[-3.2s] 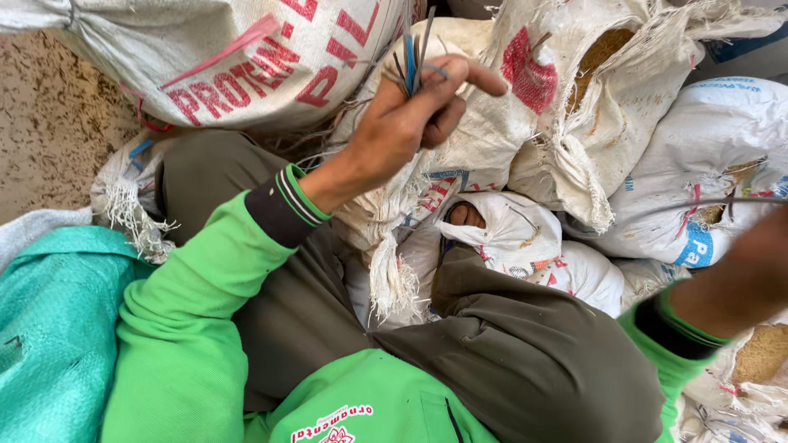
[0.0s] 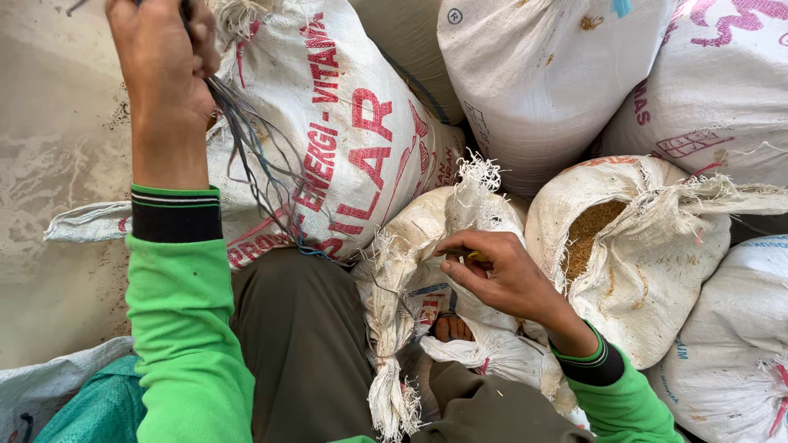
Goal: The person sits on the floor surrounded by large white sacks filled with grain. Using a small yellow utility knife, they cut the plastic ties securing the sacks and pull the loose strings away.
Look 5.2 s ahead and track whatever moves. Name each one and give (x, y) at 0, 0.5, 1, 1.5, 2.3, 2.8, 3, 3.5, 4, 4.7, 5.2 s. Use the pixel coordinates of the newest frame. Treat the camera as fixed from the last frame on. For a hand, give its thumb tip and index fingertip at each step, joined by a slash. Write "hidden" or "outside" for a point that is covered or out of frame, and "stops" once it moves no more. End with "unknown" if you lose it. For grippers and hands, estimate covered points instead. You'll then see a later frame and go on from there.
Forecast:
bundle of plastic strings: (222, 98) (311, 184) (341, 286) (267, 193) (261, 134) (176, 182) (176, 174) (222, 176) (223, 182) (220, 185) (169, 218)
small yellow utility knife: (470, 256) (459, 258) (444, 219) (445, 155) (512, 198) (397, 220) (355, 220) (285, 129) (456, 305) (519, 203) (460, 251)
white sack with red PILAR lettering: (332, 141) (332, 141) (332, 141) (332, 141) (329, 151) (299, 160) (303, 167) (294, 176) (309, 163) (321, 172) (295, 179)
left hand: outside (385, 168)/(381, 161) (350, 291)/(363, 255) (277, 185)/(278, 171) (273, 74)/(253, 71) (214, 160)/(199, 175) (185, 137)/(186, 154) (242, 161)/(235, 170) (234, 177)/(219, 170) (227, 180)/(222, 177) (191, 213)/(180, 234)
right hand: (445, 267)/(440, 253) (430, 269)/(422, 257) (413, 218)/(402, 208) (436, 150)/(421, 139) (548, 194)/(510, 180) (401, 228)/(381, 215) (333, 232)/(329, 227) (256, 100)/(247, 105) (458, 287)/(456, 303) (488, 199)/(515, 162) (426, 236)/(432, 216)

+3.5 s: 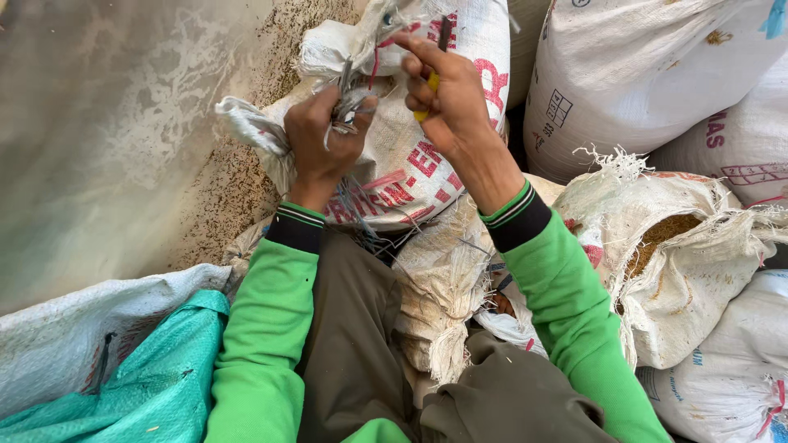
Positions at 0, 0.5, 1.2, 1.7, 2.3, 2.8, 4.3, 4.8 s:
bundle of plastic strings: (345, 113) (324, 120) (303, 123) (266, 147) (281, 215) (315, 235) (358, 290) (366, 245)
small yellow utility knife: (432, 76) (598, 286) (671, 199) (639, 236) hidden hidden (438, 233) (478, 360)
white sack with red PILAR lettering: (400, 129) (408, 119) (405, 131) (400, 132) (404, 138) (405, 135) (400, 147) (400, 147)
left hand: (374, 101)/(355, 109) (336, 117)/(324, 106) (312, 119)/(306, 115) (290, 147)/(271, 167) (319, 206)/(317, 211) (341, 231)/(329, 240) (407, 321)/(416, 296) (388, 234)/(419, 232)
right hand: (417, 38)/(396, 40) (603, 270)/(597, 285) (640, 189)/(676, 159) (599, 215)/(614, 197) (386, 207)/(388, 200) (377, 170)/(376, 161) (421, 215)/(398, 215) (452, 344)/(437, 347)

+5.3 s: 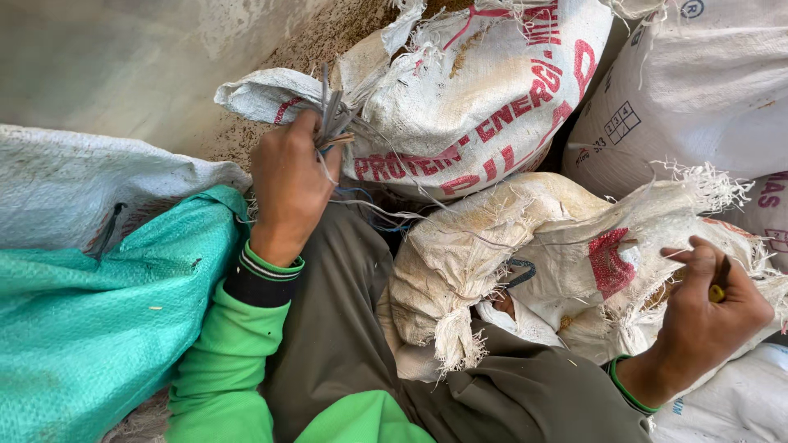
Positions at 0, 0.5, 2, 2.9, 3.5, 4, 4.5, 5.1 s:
bundle of plastic strings: (330, 129) (322, 110) (336, 139) (328, 126) (326, 142) (321, 146) (318, 147) (288, 145)
small yellow utility knife: (718, 287) hidden hidden (441, 128) (416, 143) (392, 157) (388, 145) (381, 128)
white sack with red PILAR lettering: (468, 98) (461, 103) (470, 109) (485, 113) (477, 109) stops
left hand: (339, 141)/(325, 124) (343, 105)/(338, 104) (355, 139)/(350, 138) (352, 137)/(352, 144) (358, 133)/(341, 143) (351, 141)/(337, 143) (350, 136)/(334, 146) (337, 125)/(305, 157)
right hand: (701, 249)/(692, 241) (496, 238)/(496, 216) (386, 160)/(373, 138) (406, 123)/(409, 118) (412, 161)/(395, 131) (377, 146)/(375, 113) (372, 135)/(364, 112) (350, 132)/(360, 128)

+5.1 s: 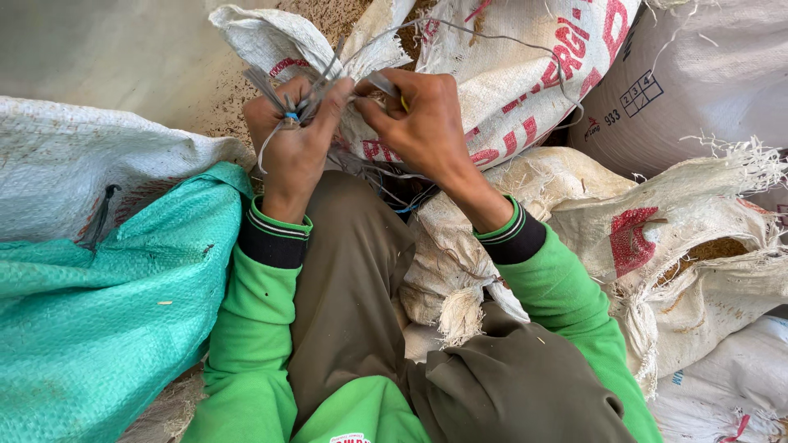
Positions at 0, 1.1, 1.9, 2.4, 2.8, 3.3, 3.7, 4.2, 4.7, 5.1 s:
bundle of plastic strings: (293, 113) (286, 84) (241, 99) (400, 168) (389, 137) (351, 136) (291, 122) (166, 286) (174, 341) (156, 366)
small yellow utility knife: (394, 94) (387, 157) (479, 230) (532, 235) (526, 218) (638, 220) (723, 222) (631, 140) (483, 205) (422, 247)
white sack with red PILAR lettering: (505, 68) (524, 66) (499, 78) (557, 85) (557, 85) (557, 85) (557, 85) (557, 85) (524, 79) (510, 77)
left hand: (347, 90)/(311, 127) (324, 52)/(315, 36) (287, 35)/(311, 74) (455, 149)/(471, 113) (428, 105)/(449, 103) (392, 101)/(420, 102) (320, 73)/(349, 95) (112, 251)/(128, 269) (196, 282)/(165, 343) (183, 298)/(160, 361)
right hand: (360, 98)/(371, 95) (382, 144)/(370, 124) (447, 205)/(439, 195) (449, 191)/(470, 160) (485, 163)/(497, 160) (448, 165)/(460, 150) outside (580, 130)/(611, 98) (454, 194)/(442, 177) (410, 216)/(399, 191)

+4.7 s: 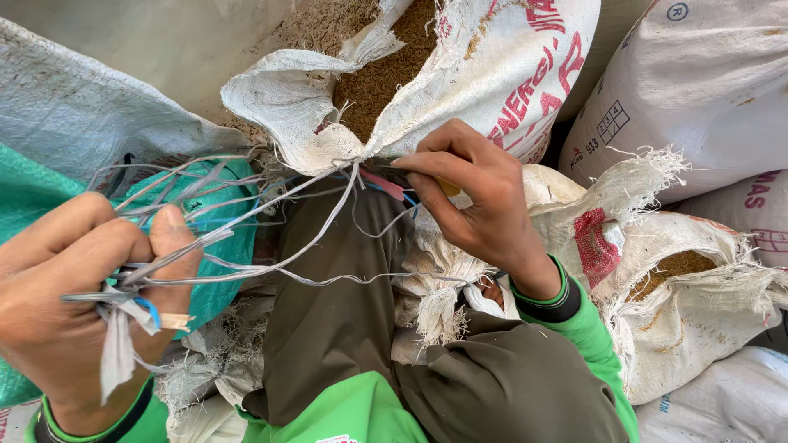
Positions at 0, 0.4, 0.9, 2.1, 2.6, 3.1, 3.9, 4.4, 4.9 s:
bundle of plastic strings: (154, 265) (136, 283) (87, 234) (334, 66) (406, 117) (365, 75) (497, 278) hidden hidden
small yellow utility knife: (433, 182) (379, 215) (389, 248) (735, 203) hidden hidden hidden hidden hidden
left hand: (179, 217)/(147, 267) (167, 227)/(140, 284) (120, 226)/(80, 242) (393, 68)/(388, 73) (462, 100)/(476, 122) (388, 27)/(407, 77) (564, 294)/outside unknown
right hand: (411, 174)/(396, 154) (371, 189)/(358, 162) (382, 245)/(360, 228) outside (471, 216)/(475, 213) (488, 260)/(486, 252) outside unknown

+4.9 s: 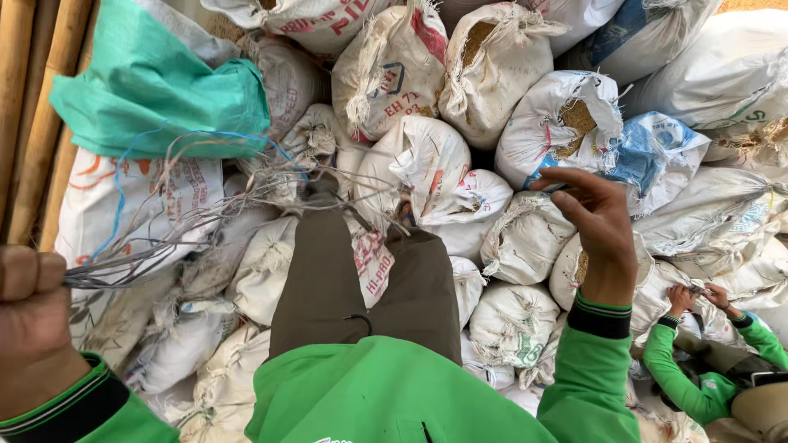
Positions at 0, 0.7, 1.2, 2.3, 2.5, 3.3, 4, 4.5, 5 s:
bundle of plastic strings: (123, 252) outside outside (323, 355) (315, 331) (272, 219) (289, 213) (284, 239) (278, 236)
small yellow utility knife: hidden hidden hidden (378, 359) (355, 325) (294, 211) (311, 206) (298, 197) (301, 201)
plain white sack with frayed top: (314, 148) (314, 148) (314, 148) (314, 148) (314, 148) (314, 148) (324, 156) stops
left hand: outside outside outside (350, 369)/(348, 361) (338, 332)/(336, 327) (276, 196)/(280, 203) (288, 193)/(280, 191) (282, 222)/(279, 221) (274, 216)/(275, 214)
right hand: (551, 197)/(544, 171) (544, 395)/(539, 374) outside (372, 362)/(370, 354) (347, 327)/(344, 320) (286, 210)/(283, 196) (302, 217)/(297, 212) (291, 214)/(281, 207) (289, 210)/(287, 207)

